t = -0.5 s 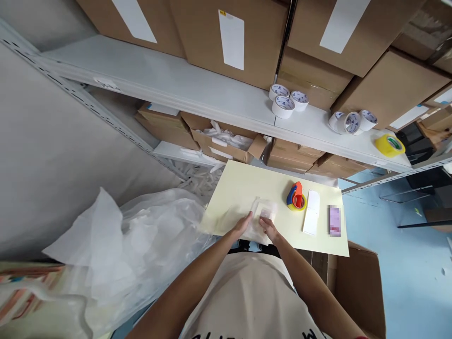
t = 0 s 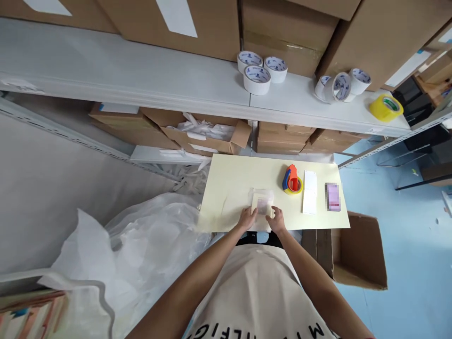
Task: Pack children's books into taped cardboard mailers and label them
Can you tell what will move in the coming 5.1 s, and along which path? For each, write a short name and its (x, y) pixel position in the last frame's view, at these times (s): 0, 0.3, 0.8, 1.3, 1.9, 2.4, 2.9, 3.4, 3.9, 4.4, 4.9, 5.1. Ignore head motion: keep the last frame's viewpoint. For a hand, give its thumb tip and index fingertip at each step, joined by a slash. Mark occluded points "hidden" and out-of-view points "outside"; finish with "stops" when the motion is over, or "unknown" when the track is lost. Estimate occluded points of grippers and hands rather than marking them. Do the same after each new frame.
pink children's book: (262, 206) (266, 208) (273, 204) (259, 205) (241, 187) (222, 170) stops
left hand: (258, 209)/(257, 212) (260, 208)/(259, 213) (270, 206)/(272, 210) unknown
right hand: (265, 218)/(268, 208) (272, 216)/(274, 209) (270, 214)/(273, 205) (264, 217)/(268, 209) (245, 204)/(248, 196) (229, 189)/(229, 179) (250, 216)/(252, 205) (269, 223)/(269, 217) (256, 260)/(253, 250) outside outside outside

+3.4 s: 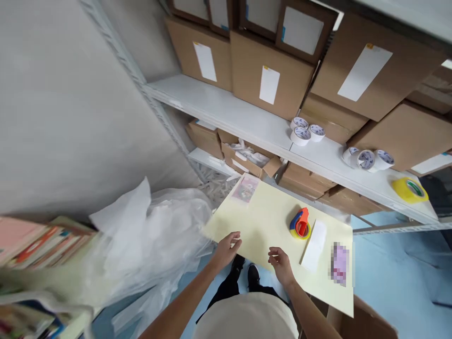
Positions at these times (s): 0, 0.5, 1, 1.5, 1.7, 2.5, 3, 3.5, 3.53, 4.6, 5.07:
small cardboard mailer box with white labels: hidden hidden hidden hidden hidden hidden hidden outside outside (256, 244) (259, 222)
left hand: (242, 241)/(241, 236) outside/(187, 334) outside unknown
right hand: (267, 257)/(269, 251) (241, 291)/(242, 279) outside unknown

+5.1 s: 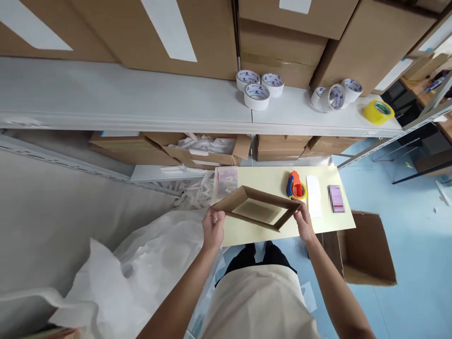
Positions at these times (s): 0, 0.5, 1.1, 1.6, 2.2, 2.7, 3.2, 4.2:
small cardboard mailer box with white labels: (257, 208) (263, 205) (263, 210) (262, 208) (256, 204) (254, 201) (273, 209) (266, 214)
blue and orange tape dispenser: (295, 186) (295, 186) (295, 186) (295, 186) (295, 186) (301, 184) (308, 181) (284, 197)
left hand: (223, 209)/(223, 209) (242, 225)/(236, 199) (250, 230)/(249, 210) (244, 210)/(229, 191) (251, 214)/(247, 195) (258, 215)/(247, 188) (273, 224)/(273, 195) (277, 218)/(271, 193)
right hand: (297, 210)/(293, 199) (289, 200)/(286, 189) (279, 232)/(276, 214) (279, 209)/(291, 179) (271, 206)/(267, 185) unknown

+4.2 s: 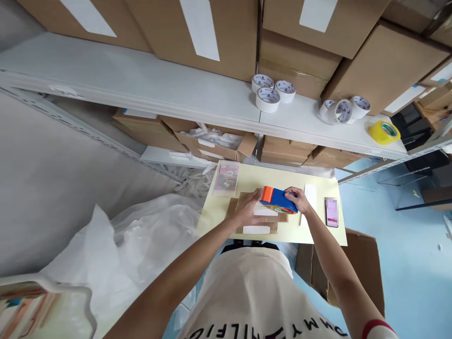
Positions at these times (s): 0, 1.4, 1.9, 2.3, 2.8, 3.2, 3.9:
small cardboard mailer box with white labels: (257, 213) (261, 215) (260, 214) (263, 212) (257, 207) (254, 204) (254, 204)
blue and orange tape dispenser: (278, 200) (267, 207) (267, 209) (273, 206) (297, 202) (296, 202) (293, 197)
left hand: (266, 218)/(266, 194) (244, 206)/(244, 207) (256, 228)/(244, 195) (254, 223)/(256, 193) (245, 218)/(242, 192) (279, 215)/(280, 192) (278, 216)/(279, 201)
right hand: (283, 193)/(283, 194) (270, 203)/(273, 204) (272, 205)/(274, 205) (277, 205)/(276, 202) (300, 202)/(298, 199) (295, 204)/(292, 201) (288, 199)/(290, 195)

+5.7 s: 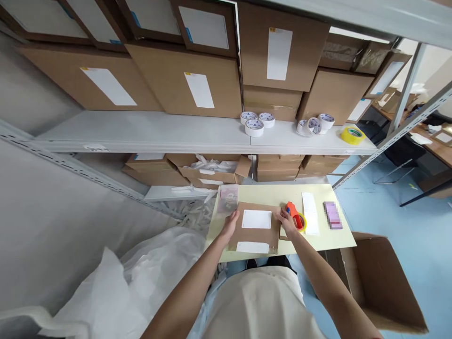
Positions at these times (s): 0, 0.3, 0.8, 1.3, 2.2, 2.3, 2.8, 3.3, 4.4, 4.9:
pink children's book: (228, 199) (228, 199) (228, 199) (228, 199) (228, 199) (228, 199) (228, 199) (229, 202) (234, 196) (268, 222)
small cardboard mailer box with white labels: (256, 227) (254, 228) (258, 233) (263, 230) (264, 225) (265, 225) (269, 223) (271, 223) (266, 221) (267, 221)
right hand: (277, 213)/(277, 211) (275, 242)/(280, 224) (294, 223)/(293, 218) (280, 235)/(276, 228) (275, 217)/(277, 205) (274, 217)/(277, 205) (249, 256)/(235, 229) (247, 253)/(238, 234) (283, 226)/(294, 207) (287, 230)/(294, 212)

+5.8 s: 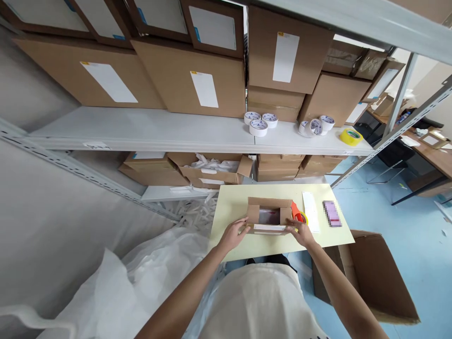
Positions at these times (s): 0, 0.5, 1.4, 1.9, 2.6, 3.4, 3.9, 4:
small cardboard mailer box with white labels: (269, 217) (265, 222) (260, 219) stops
blue and orange tape dispenser: (299, 214) (299, 214) (296, 215) (297, 201) (275, 208) (278, 212) stops
left hand: (250, 229)/(249, 225) (244, 223)/(238, 215) (263, 230)/(260, 211) (266, 231)/(261, 213) (258, 202)/(263, 207) (232, 218)/(234, 224) (240, 223)/(237, 213) (245, 223)/(235, 211)

